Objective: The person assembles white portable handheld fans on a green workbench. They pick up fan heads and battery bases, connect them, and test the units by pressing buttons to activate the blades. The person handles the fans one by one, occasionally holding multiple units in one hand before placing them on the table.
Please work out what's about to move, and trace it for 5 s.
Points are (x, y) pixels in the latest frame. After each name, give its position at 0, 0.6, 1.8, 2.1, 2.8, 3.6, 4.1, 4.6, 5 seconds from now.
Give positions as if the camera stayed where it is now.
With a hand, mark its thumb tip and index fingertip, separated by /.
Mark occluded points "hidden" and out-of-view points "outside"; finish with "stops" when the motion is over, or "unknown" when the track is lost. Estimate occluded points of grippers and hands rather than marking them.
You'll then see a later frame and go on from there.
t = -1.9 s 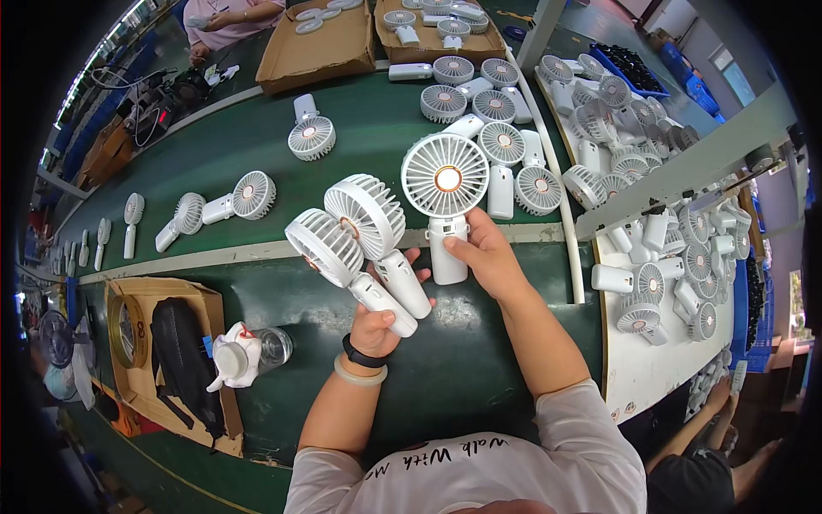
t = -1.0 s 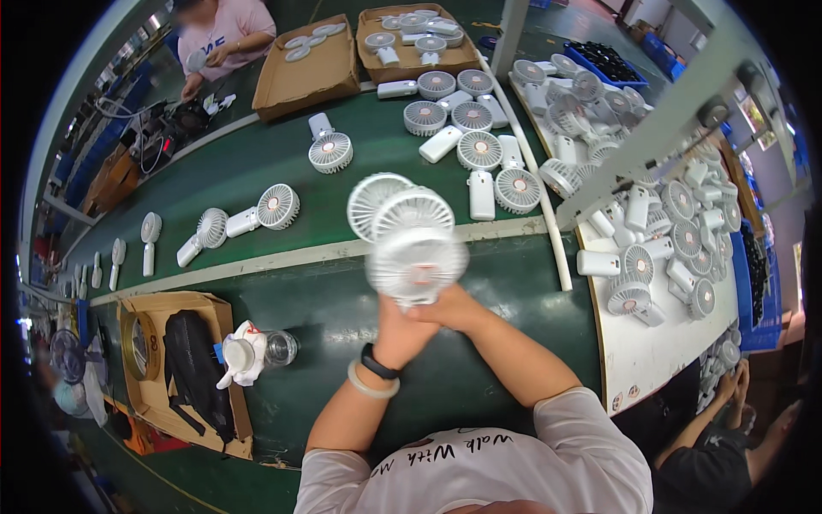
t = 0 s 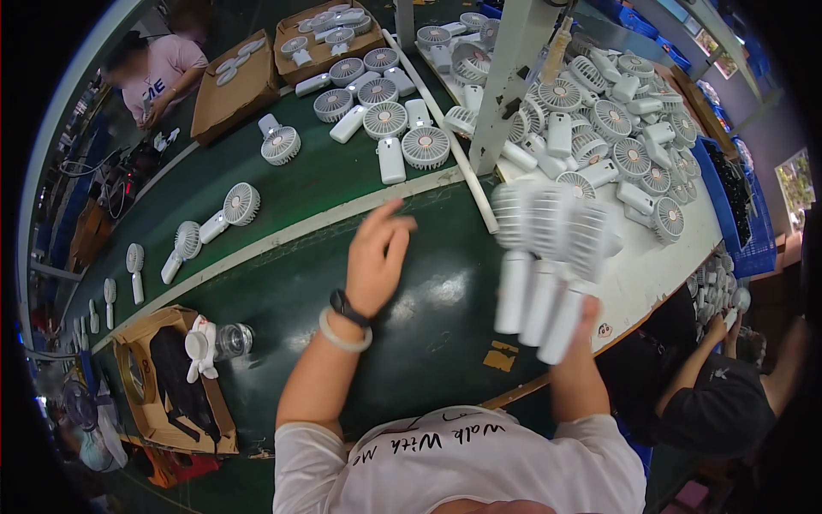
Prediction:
pair of white handheld fans: (529, 251) (632, 184) hidden hidden hidden hidden hidden hidden hidden
white handheld fan: (578, 270) (633, 204) stops
white handheld fan: (388, 134) (373, 133) (275, 224) (269, 225) (280, 221) (278, 232) (280, 228) (270, 230) (267, 232)
white handheld fan: (232, 209) (232, 209) (261, 188) (272, 183) (303, 170) (308, 180) (273, 195) (268, 197) (265, 200)
white handheld fan: (424, 139) (424, 139) (424, 139) (424, 139) (424, 139) (424, 139) (413, 132) (363, 169) (352, 157)
left hand: (408, 234)/(413, 224) (368, 171)/(364, 156) (300, 246)/(295, 221) (293, 250)/(287, 223) (303, 239)/(297, 221) (328, 253)/(318, 239) (318, 258)/(316, 225) (306, 262)/(306, 227) (302, 263)/(302, 226)
right hand: (588, 299)/(537, 263) (639, 208)/(630, 217) (264, 209)/(257, 199) (307, 223)/(291, 221) (382, 182)/(351, 198) (345, 216)/(342, 197) (385, 181)/(394, 144) (394, 185)/(383, 143) (374, 174)/(346, 178)

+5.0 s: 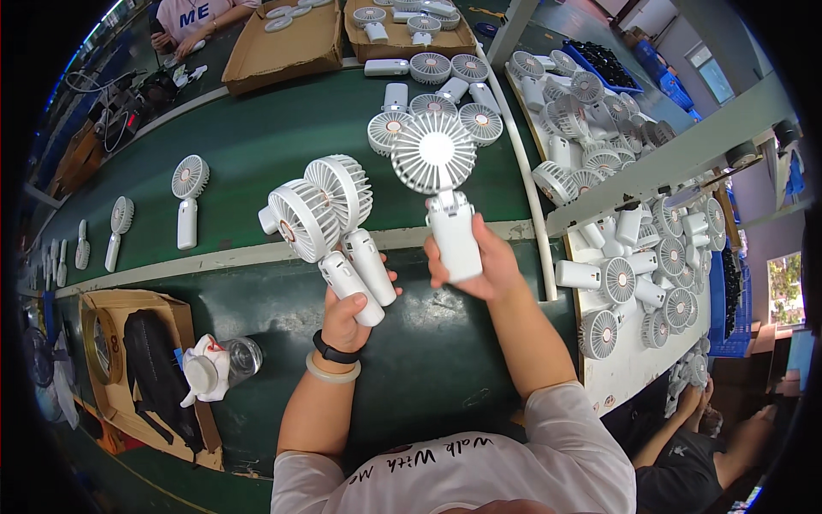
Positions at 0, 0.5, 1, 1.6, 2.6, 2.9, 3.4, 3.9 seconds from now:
white handheld fan: (320, 244) (322, 246) (327, 247) (377, 200) (673, 282) (674, 262) (651, 301) (656, 270)
white handheld fan: (351, 218) (354, 220) (360, 220) (400, 203) (686, 288) (682, 274) (641, 307) (650, 277)
white handheld fan: (439, 180) (447, 203) (429, 214) (435, 243) (704, 305) (698, 288) (640, 321) (652, 289)
white handheld fan: (602, 278) (602, 278) (602, 278) (602, 278) (602, 278) (602, 278) (612, 276) (615, 257)
white handheld fan: (601, 330) (601, 330) (601, 330) (601, 330) (601, 330) (601, 330) (606, 328) (620, 303)
left hand: (363, 296)/(358, 243) (362, 299)/(360, 244) (366, 302)/(365, 244) (433, 322)/(402, 261) (386, 370)/(379, 332) (392, 372)/(385, 333) (582, 348)/(610, 302) (602, 322)/(626, 288)
right hand: (472, 217)/(433, 207) (463, 231)/(429, 225) (425, 249)/(422, 223) (424, 288)/(395, 248) (707, 300)/(688, 276) (681, 298)/(663, 278) (615, 342)/(645, 323) (633, 308)/(657, 291)

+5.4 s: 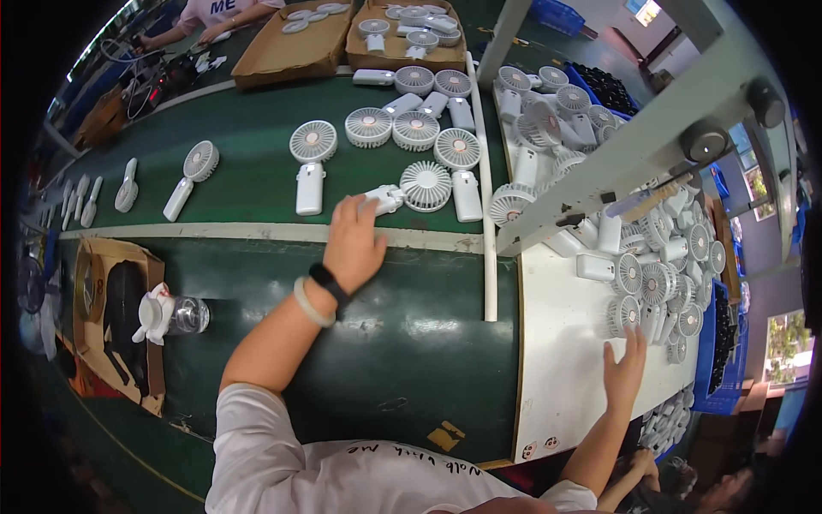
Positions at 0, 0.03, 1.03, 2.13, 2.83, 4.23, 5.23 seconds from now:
white handheld fan: (414, 190) (412, 190) (333, 243) (336, 261) (313, 255) (297, 276) (324, 262)
white handheld fan: (312, 158) (312, 158) (312, 158) (330, 233) (341, 219) (284, 245) (294, 239)
white handheld fan: (194, 173) (194, 173) (194, 173) (194, 173) (194, 173) (194, 173) (290, 169)
left hand: (387, 240)/(388, 210) (373, 225)/(369, 195) (284, 280)/(309, 261) (298, 289)/(304, 264) (292, 290)/(292, 266) (294, 325)/(295, 269) (310, 320)/(305, 270)
right hand: (609, 345)/(628, 325) (602, 347)/(621, 326) (378, 320)/(375, 299) (358, 289)/(346, 253) (380, 241)/(337, 234) (290, 225)/(297, 176) (355, 197)/(367, 168)

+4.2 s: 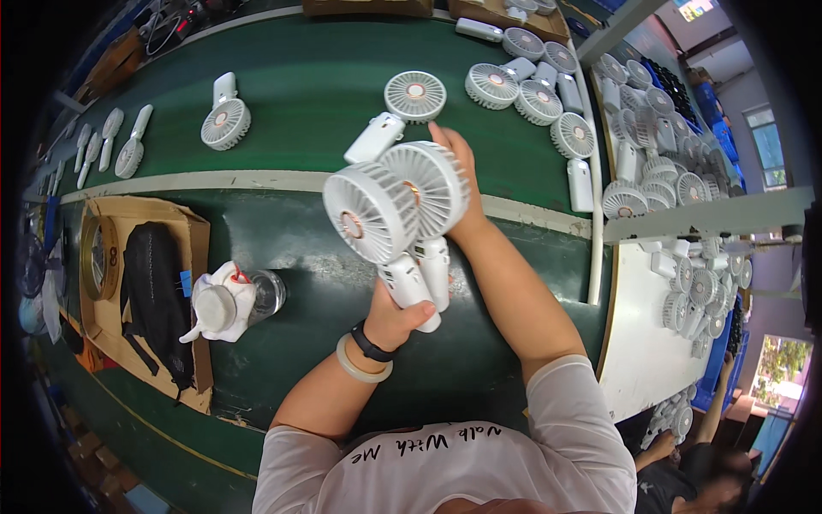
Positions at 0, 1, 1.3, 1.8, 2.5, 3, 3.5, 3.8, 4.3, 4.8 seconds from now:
white handheld fan: (381, 235) (360, 257) (380, 244) (401, 236) (410, 242) (411, 252) (417, 270) (412, 271) (489, 207) (645, 214)
white handheld fan: (430, 212) (434, 212) (420, 213) (425, 213) (429, 216) (432, 221) (450, 240) (439, 243) (480, 243) (624, 213)
white handheld fan: (401, 111) (462, 119) (503, 197) (505, 196) (499, 213) (503, 212) (482, 216) (475, 229) (491, 301) (626, 235)
left hand: (435, 308)/(419, 237) (447, 300)/(430, 238) (429, 292)/(419, 236) (415, 291)/(409, 232) (420, 294)/(414, 234) (432, 307)/(424, 245) (428, 315)/(448, 255) (390, 294)/(445, 252) (462, 330)/(464, 265) (343, 103)/(356, 52)
right hand: (408, 182)/(431, 127) (474, 160)/(492, 132) (536, 234)/(494, 214) (522, 224)/(482, 222) (478, 247)/(474, 224) (480, 246)/(475, 223) (479, 264)/(467, 225) (485, 274)/(461, 223) (438, 340)/(443, 255) (592, 246)/(535, 194)

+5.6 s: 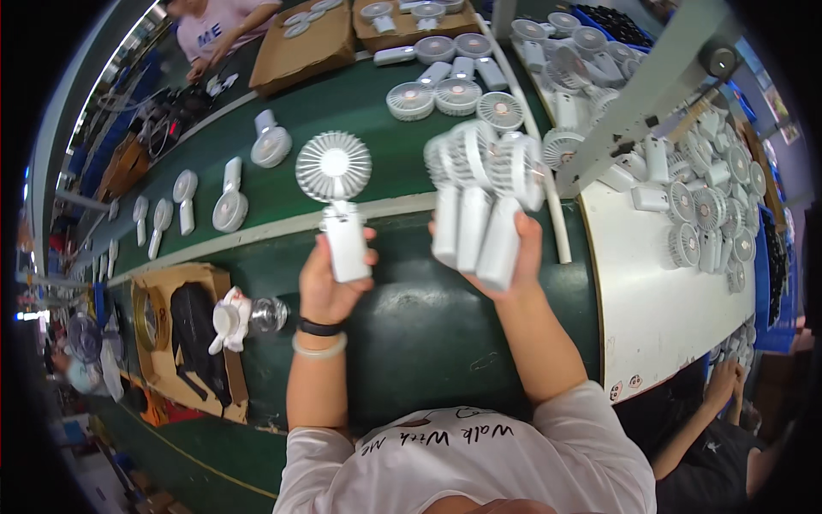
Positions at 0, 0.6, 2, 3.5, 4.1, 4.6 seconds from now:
white handheld fan: (448, 186) (691, 243) (675, 228) stops
white handheld fan: (477, 186) (676, 256) (667, 246) stops
white handheld fan: (511, 199) (664, 270) stops
white handheld fan: (338, 193) (370, 214) (335, 222) (340, 218) (345, 208) (338, 226)
white handheld fan: (417, 95) (417, 95) (356, 171) (424, 186) (428, 191) (437, 192)
left hand: (316, 234)/(355, 220) (403, 261)/(401, 226) (394, 246)/(388, 214) (383, 251)/(382, 229) (403, 257)/(384, 228) (411, 279)/(398, 258)
right hand: (528, 211)/(466, 189) (668, 299)/(689, 280) (410, 179)/(398, 152) (457, 204)/(423, 217) (434, 224)/(430, 205) (432, 227)/(432, 201)

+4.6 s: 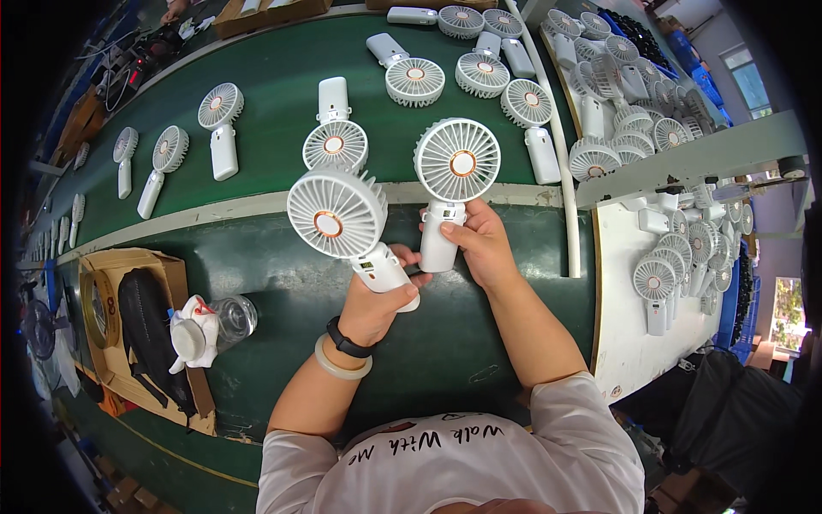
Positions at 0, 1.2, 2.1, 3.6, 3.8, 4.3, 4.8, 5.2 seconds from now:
white handheld fan: (349, 233) (337, 219) (339, 220) (333, 226) (328, 229) (313, 247) (381, 171) (501, 207)
white handheld fan: (453, 185) (393, 202) (387, 204) (377, 198) (369, 207) (357, 239) (402, 238) (623, 269)
white handheld fan: (532, 122) (530, 115) (489, 154) (468, 177) (454, 176) (403, 201) (472, 252) (567, 242)
left hand: (415, 288)/(399, 260) (381, 291)/(384, 221) (378, 290)/(383, 219) (391, 289)/(392, 228) (390, 291)/(398, 227) (369, 316)/(412, 251) (460, 315)/(402, 238) (312, 164)/(272, 136)
right hand: (442, 225)/(440, 192) (506, 156)/(524, 134) (519, 183)/(470, 171) (462, 215)/(457, 190) (451, 222)/(445, 197) (444, 250)/(420, 219) (419, 322)/(403, 241) (593, 282)/(526, 234)

